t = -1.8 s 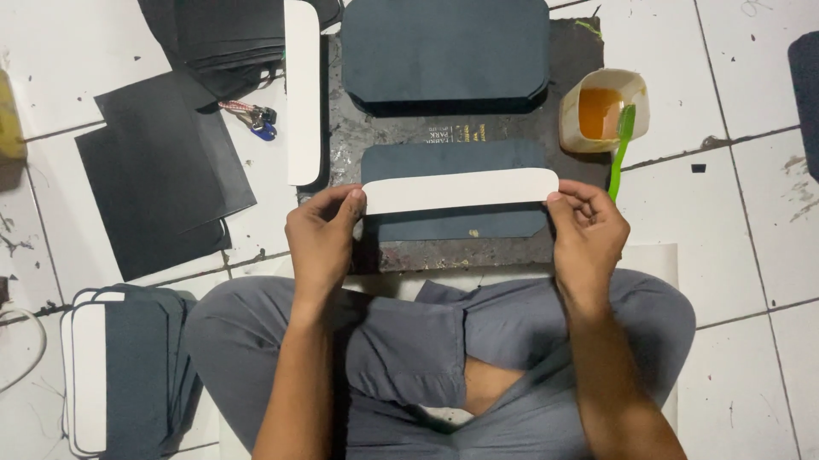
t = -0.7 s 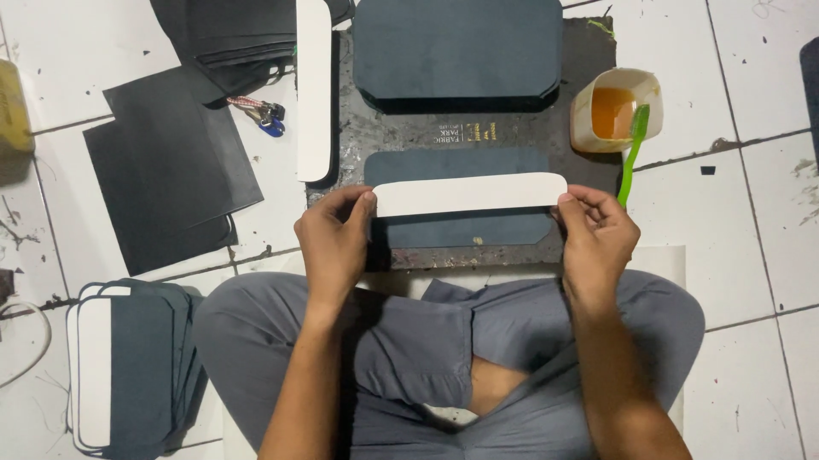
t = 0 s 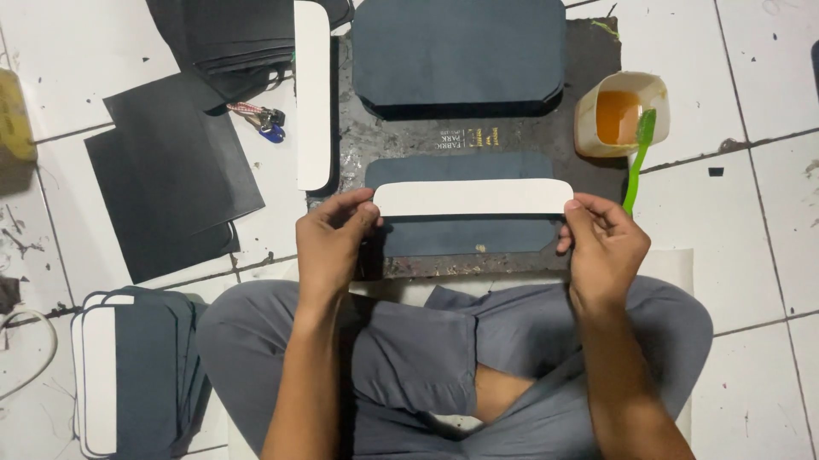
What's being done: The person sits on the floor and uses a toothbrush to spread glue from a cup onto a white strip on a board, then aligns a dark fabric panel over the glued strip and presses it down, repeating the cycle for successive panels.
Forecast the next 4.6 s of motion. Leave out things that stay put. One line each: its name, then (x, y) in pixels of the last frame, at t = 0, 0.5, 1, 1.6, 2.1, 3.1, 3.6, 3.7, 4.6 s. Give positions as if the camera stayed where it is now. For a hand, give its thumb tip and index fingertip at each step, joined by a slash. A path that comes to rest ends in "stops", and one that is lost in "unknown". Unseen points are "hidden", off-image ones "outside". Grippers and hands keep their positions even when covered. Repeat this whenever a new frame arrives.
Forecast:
white strip with rounded corners: (473, 197) (470, 190) (464, 176) stops
left hand: (380, 211)/(372, 194) (381, 208)/(375, 190) (374, 189)/(367, 173) (374, 183)/(362, 191) (376, 182)/(362, 196) stops
right hand: (572, 206)/(575, 199) (567, 197)/(571, 185) (559, 180)/(572, 168) (560, 177)/(574, 181) (563, 177)/(578, 187) (565, 179)/(578, 201) stops

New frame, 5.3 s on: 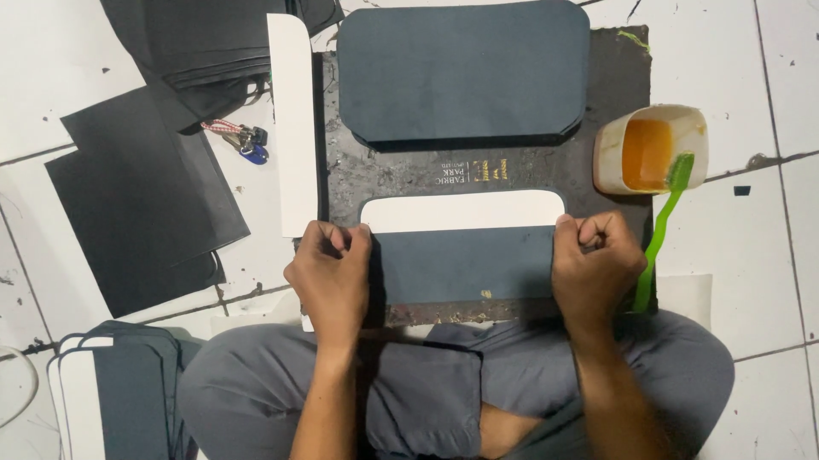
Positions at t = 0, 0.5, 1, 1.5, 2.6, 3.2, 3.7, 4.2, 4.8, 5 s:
white strip with rounded corners: (462, 211) (462, 211) (461, 208) (455, 205) (455, 205) (445, 211) (456, 226) (468, 222) (438, 257) (270, 312)
dark blue-grey fabric panel: (462, 248) (462, 248) (462, 248) (462, 248) (462, 248) (450, 257) (460, 268) (470, 264) (451, 301) (309, 354)
left hand: (358, 229)/(346, 254) (359, 229)/(348, 255) (360, 231)/(347, 254) (351, 252)/(349, 253) (416, 297)/(354, 259) (360, 260)/(331, 231) (351, 269)/(355, 250) (342, 258)/(368, 268) (304, 357)/(321, 322) outside/(166, 456)
right hand: (572, 219)/(582, 248) (573, 220)/(582, 249) (573, 220)/(578, 244) (557, 228)/(561, 227) (518, 272)/(567, 219) (544, 268)/(571, 230) (569, 263)/(617, 213) (592, 254)/(620, 213) (642, 265)/(640, 211) (652, 245)/(652, 198)

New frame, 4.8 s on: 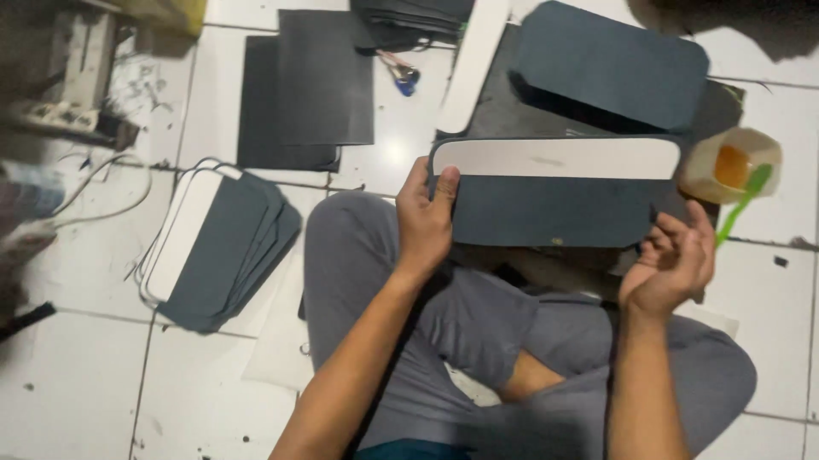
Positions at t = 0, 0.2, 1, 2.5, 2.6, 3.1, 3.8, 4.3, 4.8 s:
white strip with rounded corners: (555, 158) (433, 143) (209, 232) stops
dark blue-grey fabric panel: (553, 194) (445, 186) (232, 245) stops
white strip with rounded corners: (473, 61) (473, 61) (473, 61) (473, 61) (473, 61) (476, 56) (646, 160) (552, 179) (567, 178)
green toothbrush: (741, 206) (741, 206) (741, 206) (741, 206) (741, 206) (741, 206) (741, 206) (741, 206) (723, 212)
left hand: (455, 170)/(461, 166) (297, 219)/(313, 213) (353, 205)/(357, 194) (559, 147)/(567, 141) (558, 148)/(566, 142) (469, 124)/(458, 94) (579, 241)/(573, 217) (540, 202)/(554, 166) (544, 191)/(550, 168)
right hand: (693, 235)/(698, 202) (701, 231)/(708, 199) (637, 226)/(648, 208) (597, 100)/(593, 86) (597, 98)/(591, 88) (576, 139)/(582, 108) (598, 220)/(596, 196) (578, 190)/(582, 172) (688, 247)/(720, 228)

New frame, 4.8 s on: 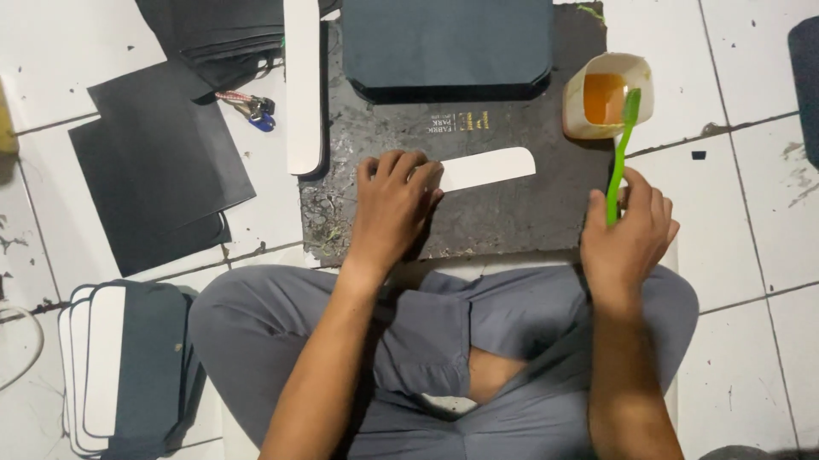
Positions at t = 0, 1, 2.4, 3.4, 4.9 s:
white strip with rounded corners: (454, 172) (460, 174) (460, 189) (449, 185) (455, 189)
green toothbrush: (619, 156) (640, 116) (641, 185) (555, 209) (482, 230)
left hand: (439, 190)/(435, 165) (445, 192)/(443, 172) (451, 203)/(451, 178) (432, 202)/(440, 188) (320, 146)/(333, 137)
right hand: (599, 199)/(622, 171) (669, 124)/(665, 109) (677, 221)/(667, 202) (565, 232)/(559, 212) (493, 253)/(485, 236)

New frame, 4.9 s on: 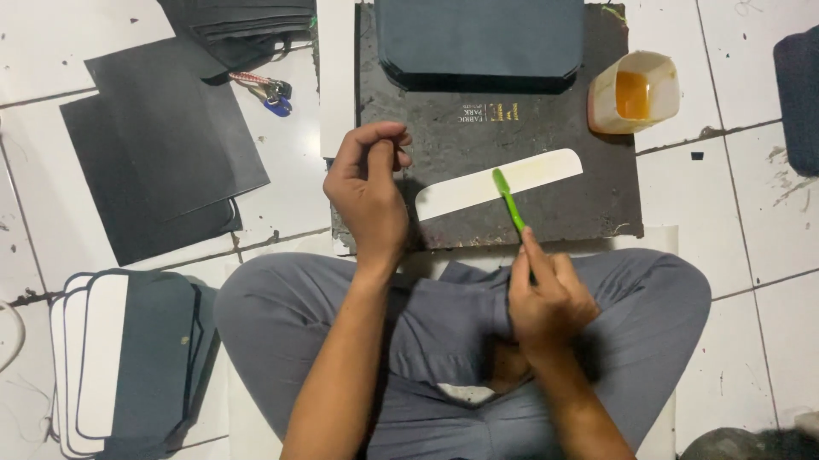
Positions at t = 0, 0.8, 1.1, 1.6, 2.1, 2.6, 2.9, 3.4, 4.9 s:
green toothbrush: (520, 226) (484, 232) (487, 238) (561, 216) (538, 214) (601, 210) (533, 233) (698, 143) (693, 178)
left hand: (388, 137)/(404, 129) (360, 135)/(373, 124) (357, 136)/(368, 125) (361, 139)/(372, 129) (365, 137)/(376, 128) (364, 137)/(373, 127) (366, 136)/(375, 125) (408, 145)/(423, 134) (410, 138)/(423, 127)
right hand: (530, 249)/(525, 231) (501, 253)/(492, 237) (515, 256)/(498, 243) (579, 237)/(575, 220) (555, 237)/(551, 219) (608, 232)/(605, 215) (546, 260)/(542, 241) (717, 168)/(720, 146) (710, 204)/(715, 182)

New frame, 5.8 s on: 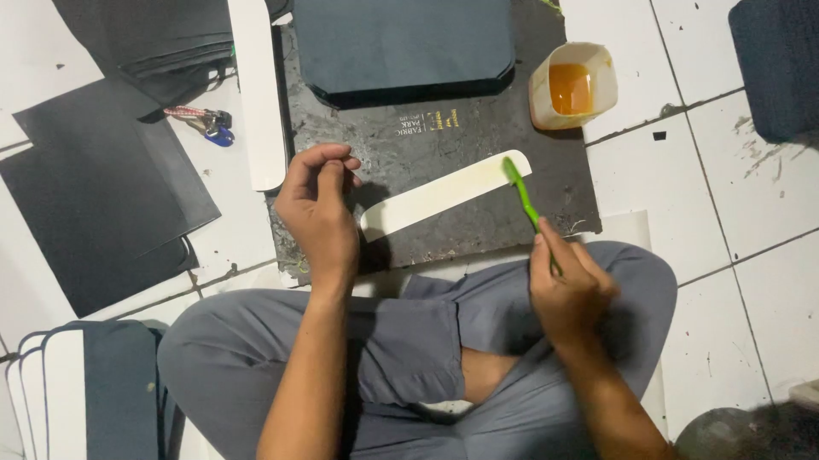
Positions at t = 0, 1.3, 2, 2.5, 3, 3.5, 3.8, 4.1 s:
green toothbrush: (532, 215) (490, 241) (503, 214) (509, 234) (610, 127) (586, 138) (584, 148) (578, 151)
left hand: (335, 161)/(346, 151) (329, 157)/(340, 147) (325, 159)/(336, 150) (323, 163)/(332, 153) (320, 174)/(333, 155) (346, 212)/(348, 196) (353, 218)/(354, 205) (349, 220)/(355, 209)
right hand: (542, 238)/(538, 220) (506, 268)/(496, 249) (520, 238)/(513, 220) (525, 255)/(519, 240) (618, 156)/(626, 138) (575, 172)/(589, 158) (575, 176)/(582, 162) (513, 190)/(527, 158)

